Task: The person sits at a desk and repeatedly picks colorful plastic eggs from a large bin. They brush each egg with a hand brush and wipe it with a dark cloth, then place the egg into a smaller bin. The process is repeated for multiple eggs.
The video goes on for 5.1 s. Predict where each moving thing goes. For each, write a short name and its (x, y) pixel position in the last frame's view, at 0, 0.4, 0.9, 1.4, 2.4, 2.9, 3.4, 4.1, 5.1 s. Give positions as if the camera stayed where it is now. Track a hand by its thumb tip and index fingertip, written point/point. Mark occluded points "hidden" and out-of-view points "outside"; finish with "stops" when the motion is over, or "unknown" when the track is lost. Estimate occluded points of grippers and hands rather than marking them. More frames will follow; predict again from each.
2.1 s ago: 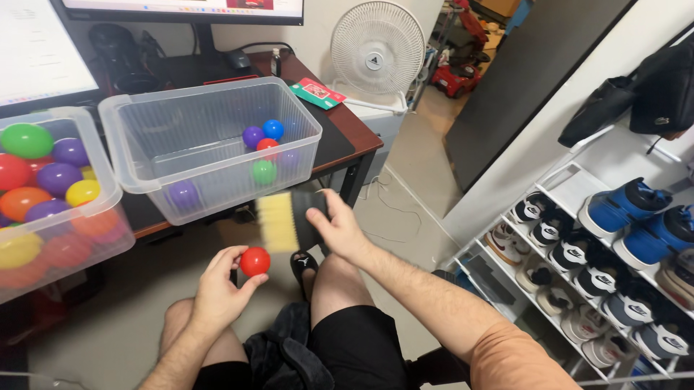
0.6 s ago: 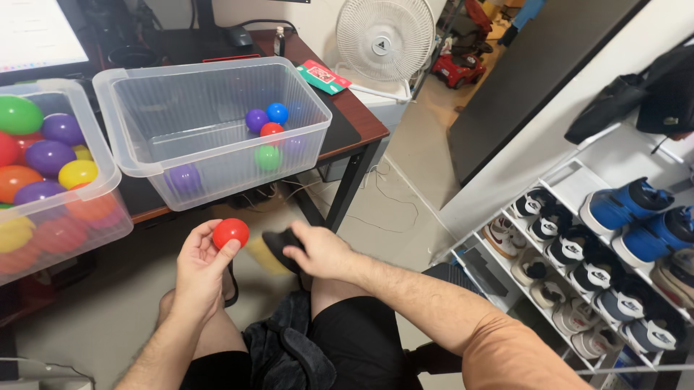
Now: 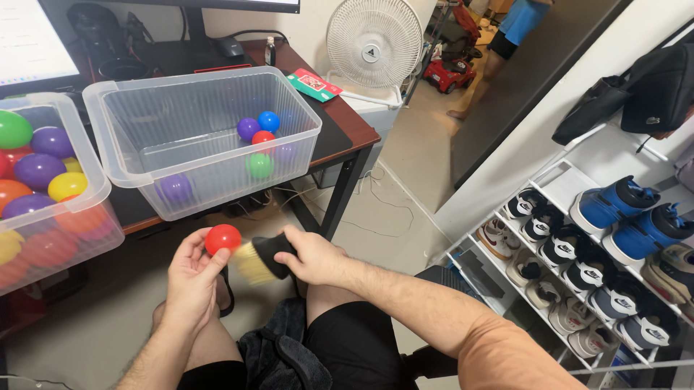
red plastic ball: (222, 241) (223, 240) (231, 246) (229, 254) (218, 243) (231, 251) (220, 243) (237, 256) (242, 263)
black hand brush with yellow bristles: (267, 259) (269, 247) (271, 226) (263, 247) (267, 245) (260, 233) (274, 270) (272, 225) (272, 236)
left hand: (224, 250)/(214, 229) (211, 248)/(216, 227) (228, 254)/(221, 233) (231, 258)/(225, 236) (212, 247)/(213, 237) (230, 257)/(224, 237) (217, 249)/(209, 235) (236, 264)/(233, 238) (245, 282)/(228, 233)
right hand: (277, 258)/(279, 235) (282, 243)/(284, 227) (291, 228)/(294, 214) (279, 244)/(281, 225) (282, 247)/(283, 228) (279, 239)/(282, 221) (283, 270)/(285, 253) (288, 227)/(291, 212) (287, 234)/(290, 217)

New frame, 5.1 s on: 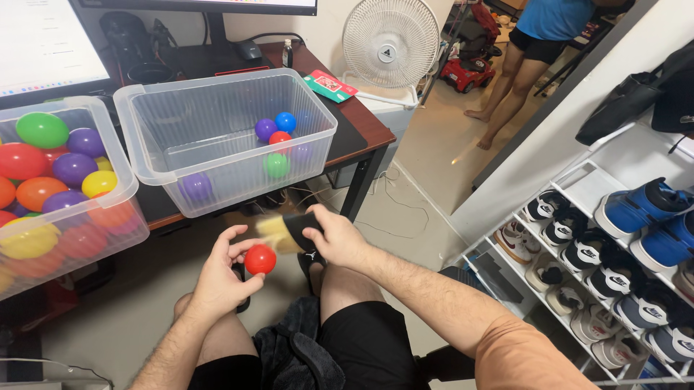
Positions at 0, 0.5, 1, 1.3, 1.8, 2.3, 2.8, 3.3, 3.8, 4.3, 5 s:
red plastic ball: (260, 259) (256, 259) (249, 256) (249, 249) (258, 250) (258, 254) (258, 260) (263, 254) (251, 245) (247, 257) (259, 250)
black hand brush with yellow bristles: (290, 233) (281, 239) (287, 256) (291, 253) (293, 247) (291, 235) (287, 237) (294, 230) (300, 254) (279, 239) (284, 229)
left hand: (263, 277)/(248, 230) (259, 272)/(242, 231) (262, 268)/(233, 235) (256, 259)/(230, 233) (254, 256)/(237, 231) (259, 260)/(239, 234) (264, 264)/(247, 239) (259, 261)/(249, 232) (245, 248)/(232, 225) (259, 271)/(237, 231) (267, 264)/(239, 227)
right hand: (305, 232)/(308, 215) (299, 243)/(302, 225) (298, 256)/(299, 237) (303, 251)/(305, 233) (304, 247)/(309, 231) (310, 236)/(314, 219) (305, 237)/(308, 222) (310, 230)/(314, 214) (309, 251)/(310, 235) (298, 241)/(299, 224) (304, 230)/(307, 214)

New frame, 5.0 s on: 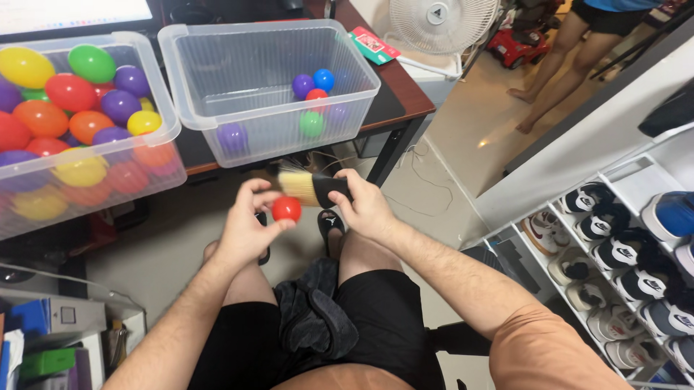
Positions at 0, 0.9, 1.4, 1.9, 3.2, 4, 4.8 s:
red plastic ball: (286, 209) (276, 204) (270, 187) (277, 194) hidden (305, 203) (306, 212)
black hand brush with yellow bristles: (316, 190) (386, 97) stops
dark gray cloth: (316, 312) (316, 312) (309, 309) (309, 304) (318, 256) stops
left hand: (293, 224)/(269, 184) (272, 203)/(268, 187) (258, 181)/(269, 172) (265, 195)/(275, 182) (316, 231)/(311, 206) (305, 234)/(309, 199) (319, 245)/(310, 218)
right hand: (333, 194)/(338, 178) (390, 94)/(405, 99) (309, 311)/(325, 287) (312, 268)/(325, 267) (324, 197)/(308, 204) (328, 194)/(317, 204) (328, 194)/(312, 210)

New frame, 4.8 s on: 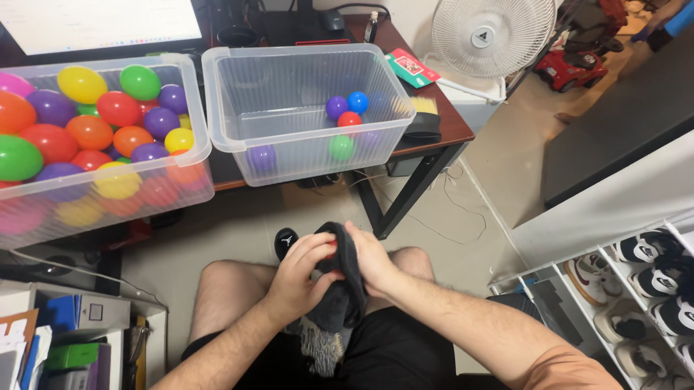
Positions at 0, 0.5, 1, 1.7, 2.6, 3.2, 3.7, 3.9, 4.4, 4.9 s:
red plastic ball: (328, 240) (328, 246) (317, 203) (338, 138) stops
black hand brush with yellow bristles: (421, 119) (421, 119) (421, 119) (421, 119) (421, 119) (428, 121) (414, 191) (395, 211) (333, 231) (353, 226)
dark gray cloth: (333, 288) (331, 303) (327, 302) (314, 348) (331, 344) stops
green plastic ball: (16, 158) (16, 158) (16, 158) (16, 158) (190, 113) (392, 145) (366, 207) (334, 228) (302, 242) (303, 240)
left hand: (338, 277)/(331, 250) (337, 264)/(324, 239) (328, 219)/(309, 195) (178, 112)/(137, 81) (217, 131)/(178, 90) (393, 172)/(389, 129) (372, 219)/(363, 187) (341, 246)/(329, 213) (314, 256)/(302, 224) (313, 253)/(305, 223)
right hand: (350, 221)/(333, 236) (347, 223)/(330, 234) (342, 234)/(321, 248) (332, 378)/(322, 354) (398, 156)/(409, 162) (421, 131)/(448, 129) (434, 189)/(438, 169) (403, 203)/(413, 182) (357, 226)/(359, 198) (363, 221)/(369, 200)

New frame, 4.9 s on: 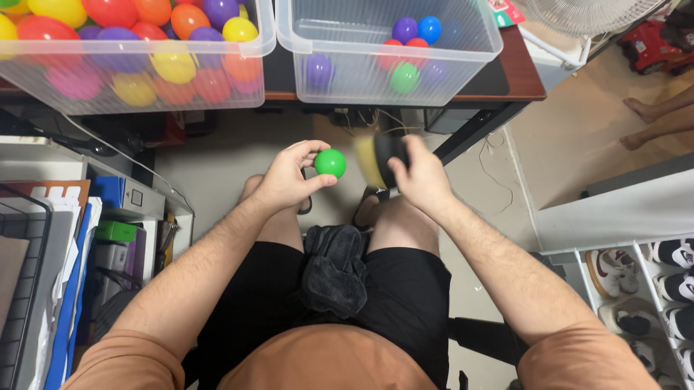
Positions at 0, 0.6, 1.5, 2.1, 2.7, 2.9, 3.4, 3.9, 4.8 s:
black hand brush with yellow bristles: (382, 160) (372, 163) (358, 166) (351, 169) (355, 159) (369, 146) (355, 172) (364, 150) (351, 183)
green plastic ball: (330, 164) (326, 166) (314, 158) (320, 157) (325, 164) (323, 165) (320, 164) (320, 160) (313, 150)
left hand: (336, 180)/(333, 149) (333, 184)/(328, 152) (323, 175)/(320, 139) (323, 178)/(320, 143) (324, 183)/(314, 130) (324, 183)/(313, 129) (322, 181)/(310, 132) (322, 176)/(311, 132) (322, 169)/(313, 134)
right hand: (391, 160)/(402, 140) (385, 173)/(392, 149) (368, 179)/(374, 156) (374, 179)/(379, 155) (380, 171)/(385, 148) (389, 159)/(398, 138) (374, 180)/(377, 158) (384, 164)/(393, 144) (367, 190)/(372, 167)

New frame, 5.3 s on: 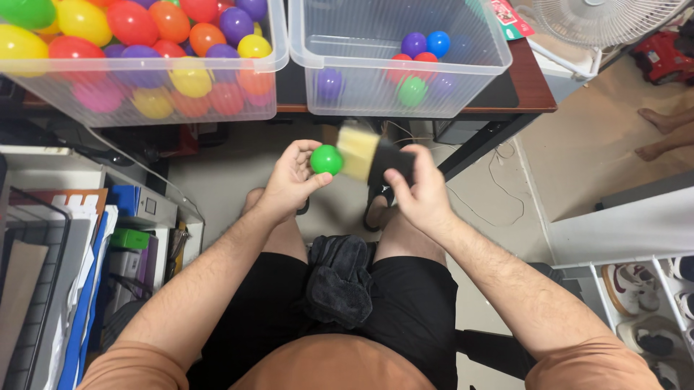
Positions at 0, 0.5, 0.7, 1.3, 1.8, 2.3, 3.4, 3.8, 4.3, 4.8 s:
black hand brush with yellow bristles: (374, 157) (371, 179) (383, 154) (367, 190) (359, 173) (364, 182) (371, 157) (380, 151) (393, 144) (394, 145)
green plastic ball: (326, 160) (336, 171) (337, 168) (328, 174) (325, 175) (326, 177) (317, 155) (325, 153) (329, 158) (335, 162)
left hand: (329, 178)/(322, 148) (329, 180)/(328, 145) (330, 181)/(328, 145) (334, 187)/(322, 148) (328, 189)/(318, 150) (330, 189)/(318, 149) (313, 163)/(304, 140) (324, 164)/(315, 145) (327, 168)/(316, 152) (331, 173)/(322, 154)
right hand: (390, 173)/(402, 153) (386, 186)/(393, 163) (398, 168)/(408, 150) (372, 196)/(381, 178) (377, 184)/(382, 161) (380, 188)/(383, 169) (386, 173)/(399, 153) (394, 166)/(406, 147) (404, 158)/(415, 141) (407, 160)/(419, 140)

